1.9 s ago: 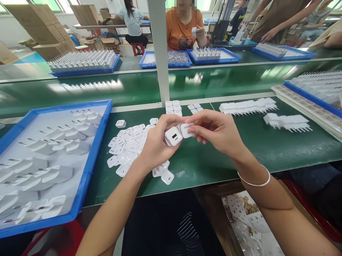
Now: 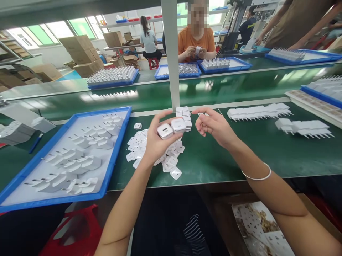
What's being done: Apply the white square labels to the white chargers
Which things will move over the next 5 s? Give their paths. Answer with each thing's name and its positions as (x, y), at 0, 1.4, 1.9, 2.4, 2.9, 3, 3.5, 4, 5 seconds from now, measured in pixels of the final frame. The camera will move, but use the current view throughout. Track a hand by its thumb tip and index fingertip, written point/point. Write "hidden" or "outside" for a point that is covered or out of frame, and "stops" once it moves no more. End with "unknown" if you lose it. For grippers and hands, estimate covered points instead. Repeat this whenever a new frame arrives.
pair of white chargers: (172, 129) (171, 140) (175, 144) (175, 144) stops
white square label: (178, 124) (175, 133) (178, 136) hidden hidden hidden hidden hidden (180, 138)
white square label: hidden (179, 140) (173, 145) (174, 145) (173, 145) (173, 145) (173, 146) stops
left hand: (185, 135)/(174, 114) (178, 143)/(172, 128) (183, 146)/(179, 132) (183, 146)/(180, 132) (182, 146)/(180, 133) (183, 145)/(180, 133) (183, 146)/(180, 133) (186, 147)/(178, 131) (185, 148)/(179, 132)
right hand: (198, 115)/(194, 115) (181, 143)/(184, 140) (178, 148)/(177, 143) (178, 147)/(177, 143) (177, 148)/(179, 144) (177, 147)/(179, 143) (177, 147)/(179, 143) (176, 148)/(178, 144) (176, 150)/(185, 139)

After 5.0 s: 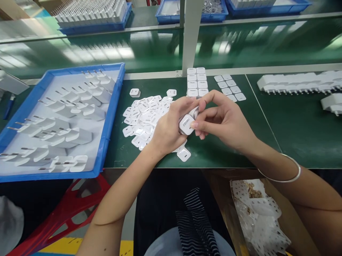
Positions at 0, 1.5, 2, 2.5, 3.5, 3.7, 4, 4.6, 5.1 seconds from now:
pair of white chargers: (190, 121) (135, 123) (61, 152) (13, 172) (12, 178) (13, 175) hidden hidden hidden
white square label: (195, 112) (144, 118) hidden hidden hidden hidden hidden hidden hidden
white square label: (187, 124) (129, 125) hidden hidden hidden hidden hidden hidden hidden
left hand: (199, 126)/(196, 100) (148, 128)/(142, 112) unknown
right hand: (192, 129)/(203, 113) (209, 112)/(214, 96) (193, 128)/(191, 115) (183, 134)/(182, 127) (54, 176)/(45, 167) (53, 173)/(46, 164) (56, 186)/(52, 176) (52, 161)/(38, 147) (78, 165)/(66, 157)

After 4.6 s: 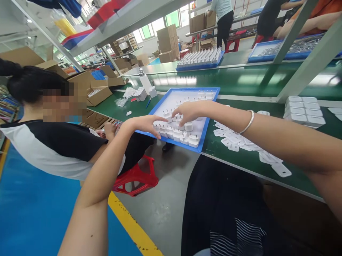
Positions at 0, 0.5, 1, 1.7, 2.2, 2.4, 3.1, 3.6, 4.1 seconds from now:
group of white chargers: hidden hidden hidden hidden (182, 102) (182, 104) (167, 117) (162, 124) (162, 122)
group of white chargers: hidden hidden hidden hidden (191, 109) (191, 109) (192, 110) (191, 121) (194, 121)
left hand: (162, 139)/(169, 121) (169, 141)/(174, 132) (169, 120)/(169, 111) (173, 124)/(176, 124) (185, 112)/(180, 95) (185, 113)/(184, 101) (172, 119)/(174, 113) (170, 122)/(173, 122) (185, 103)/(183, 100)
right hand: (180, 125)/(172, 117) (189, 134)/(180, 128) (175, 116)/(173, 110) (175, 122)/(180, 122) (195, 117)/(194, 106) (189, 115)/(191, 105) (191, 113)/(190, 107) (191, 125)/(188, 117) (196, 98)/(202, 92)

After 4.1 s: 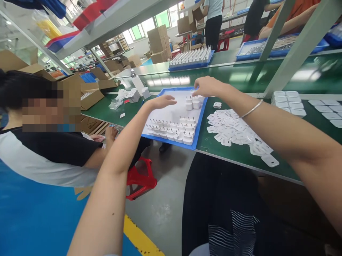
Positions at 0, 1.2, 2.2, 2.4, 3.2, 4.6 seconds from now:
group of white chargers: (197, 101) (196, 99) (180, 103) (164, 115) (157, 122) hidden
left hand: (178, 104)/(175, 101) (170, 104)/(170, 107) (182, 113)/(183, 102) (165, 120)/(168, 116) (154, 121)/(161, 121) (246, 146)/(249, 146)
right hand: (188, 99)/(193, 92) (190, 99)/(192, 83) (184, 109)/(182, 101) (168, 120)/(167, 113) (152, 121)/(159, 117) (336, 76)/(333, 75)

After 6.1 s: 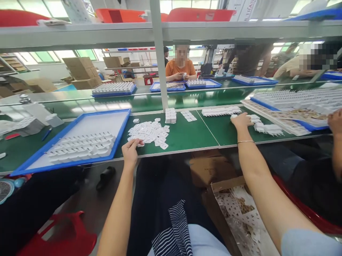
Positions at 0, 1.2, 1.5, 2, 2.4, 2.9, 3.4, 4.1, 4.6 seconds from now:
pair of white chargers: (236, 117) (152, 154) (143, 156) (133, 148) (135, 147) (136, 146) (138, 144) (145, 141) (151, 144)
white square label: (158, 119) (158, 119) (158, 119) (157, 121) (156, 121) (156, 122) (140, 129) (142, 128) (146, 131)
left hand: (139, 139)/(142, 142) (160, 156)/(151, 142) (152, 155)/(148, 145) (141, 149)/(136, 140) (142, 148)/(138, 140) (142, 146)/(139, 139) (146, 148)/(143, 137) (152, 142)/(150, 135) (156, 146)/(156, 138)
right hand: (231, 119)/(244, 114) (151, 165)/(159, 148) (148, 170)/(149, 148) (143, 121)/(144, 121) (156, 122)/(155, 119) (157, 125)/(157, 122) (141, 131)/(145, 130) (143, 130)/(148, 130) (150, 133)/(149, 135)

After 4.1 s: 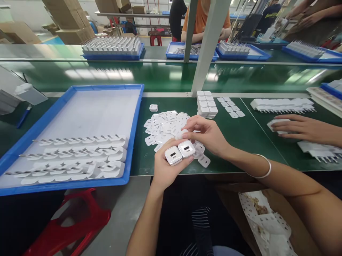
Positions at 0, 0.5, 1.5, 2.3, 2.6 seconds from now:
pair of white chargers: (180, 152) (190, 159) (177, 154) (172, 151) (170, 147)
white square label: (182, 134) (189, 141) (179, 132) hidden hidden
left hand: (195, 158)/(189, 143) (199, 162)/(200, 150) (191, 159)/(186, 142) (186, 155)/(178, 141) (184, 151)/(173, 138)
right hand: (181, 137)/(186, 134) (192, 142)/(191, 145) (182, 137)/(178, 130) (177, 134)/(174, 136) (176, 131)/(175, 134)

